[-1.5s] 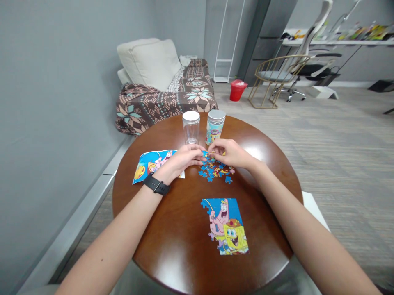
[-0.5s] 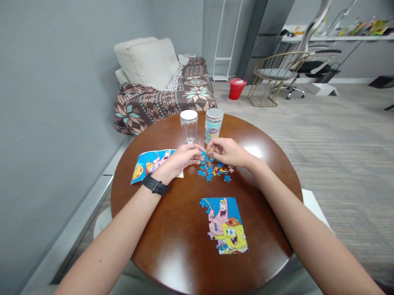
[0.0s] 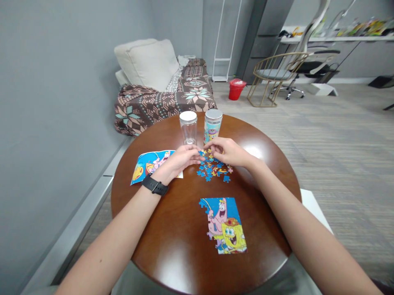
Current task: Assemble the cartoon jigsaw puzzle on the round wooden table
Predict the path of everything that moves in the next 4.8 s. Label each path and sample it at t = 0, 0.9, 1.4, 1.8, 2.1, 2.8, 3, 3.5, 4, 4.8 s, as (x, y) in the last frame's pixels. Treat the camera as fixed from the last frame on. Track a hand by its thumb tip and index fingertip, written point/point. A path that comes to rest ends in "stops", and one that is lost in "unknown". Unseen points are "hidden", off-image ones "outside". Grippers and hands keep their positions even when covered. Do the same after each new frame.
left hand: (200, 152)/(201, 151) (201, 154)/(202, 150) (207, 156)/(201, 152) (206, 154)/(200, 152) (206, 152)/(201, 151) (203, 151)/(200, 150) (203, 151)/(199, 150) (204, 152)/(201, 152) (203, 153)/(201, 152) (205, 156)/(202, 153)
right hand: (214, 152)/(204, 150) (215, 154)/(208, 152) (217, 155)/(209, 153) (212, 154)/(206, 150) (212, 153)/(206, 148) (212, 154)/(213, 153) (212, 154)/(212, 154) (211, 155)/(212, 155) (213, 153)/(208, 152) (212, 154)/(210, 155)

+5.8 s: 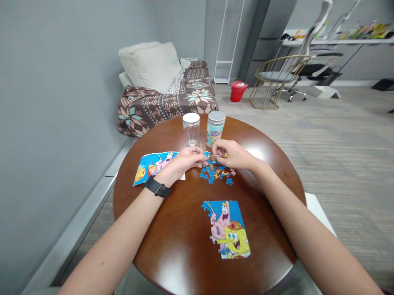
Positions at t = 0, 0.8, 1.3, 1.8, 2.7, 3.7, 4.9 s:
right hand: (218, 158)/(217, 156) (216, 158)/(214, 159) (212, 157)/(210, 156) (212, 156)/(208, 151) (214, 156)/(212, 157) (211, 163)/(212, 161) (230, 149)/(228, 151)

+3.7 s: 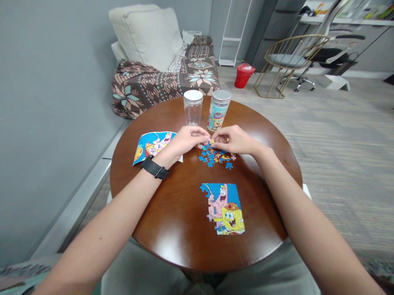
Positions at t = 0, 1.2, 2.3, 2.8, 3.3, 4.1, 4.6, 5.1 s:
pink jigsaw piece: (233, 157) (233, 157) (233, 157) (233, 157) (233, 157) (235, 157) (228, 147) (219, 141)
left hand: (212, 140)/(210, 140) (206, 140)/(205, 140) (201, 142)/(201, 142) (215, 141)/(213, 143) (215, 145)/(212, 142) (211, 149)/(210, 147) (214, 147)/(212, 146) (220, 144)/(215, 144)
right hand: (212, 147)/(213, 146) (232, 134)/(229, 136) (227, 146)/(228, 145) (218, 145)/(217, 144) (220, 150)/(222, 147) (231, 161)/(238, 158) (225, 151)/(230, 150) (217, 146)/(224, 141)

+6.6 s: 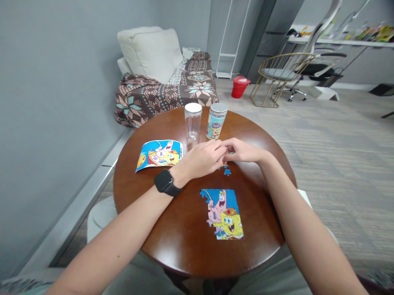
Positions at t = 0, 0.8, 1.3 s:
left hand: (221, 156)/(220, 155) (220, 157)/(220, 158) (222, 198)/(218, 202)
right hand: (221, 162)/(218, 159) (220, 163)/(218, 162) (220, 153)/(220, 155)

